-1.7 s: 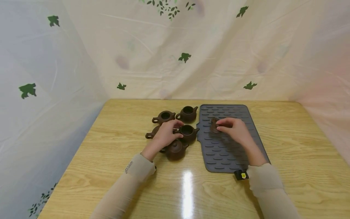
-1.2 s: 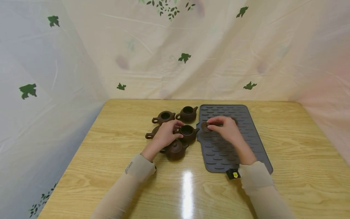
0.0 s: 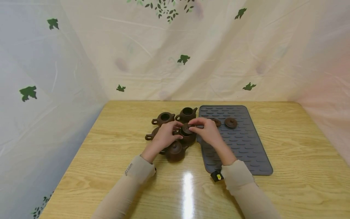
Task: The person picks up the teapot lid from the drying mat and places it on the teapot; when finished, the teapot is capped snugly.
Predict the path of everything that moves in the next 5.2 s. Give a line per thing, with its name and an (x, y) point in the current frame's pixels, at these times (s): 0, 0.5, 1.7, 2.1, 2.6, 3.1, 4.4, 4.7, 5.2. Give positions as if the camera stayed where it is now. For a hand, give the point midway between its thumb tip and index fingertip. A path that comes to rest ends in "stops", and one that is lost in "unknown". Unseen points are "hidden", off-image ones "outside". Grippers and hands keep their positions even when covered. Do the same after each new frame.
right hand: (189, 125) (188, 127) (187, 129) (187, 129) (193, 126) (202, 122) (216, 118) stops

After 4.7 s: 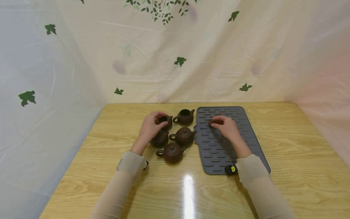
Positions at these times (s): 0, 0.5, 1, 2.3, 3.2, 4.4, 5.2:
small brown clay teapot lid: (212, 123) (211, 122) (209, 118) (185, 112) (173, 115) (161, 118) (163, 118)
right hand: (213, 121) (213, 120) (211, 118) (187, 111) (174, 114) (162, 115) (164, 116)

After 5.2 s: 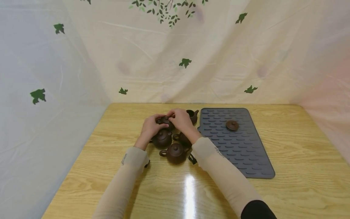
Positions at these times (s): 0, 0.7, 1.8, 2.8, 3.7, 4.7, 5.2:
brown clay teapot lid: (232, 125) (232, 125) (232, 125) (232, 125) (232, 126) (224, 119) (207, 113)
left hand: (167, 120) (167, 119) (167, 117) (168, 120) (168, 120) (181, 115) (183, 117)
right hand: (168, 117) (173, 114) (190, 112) (230, 115) (236, 124) (227, 116) (211, 110)

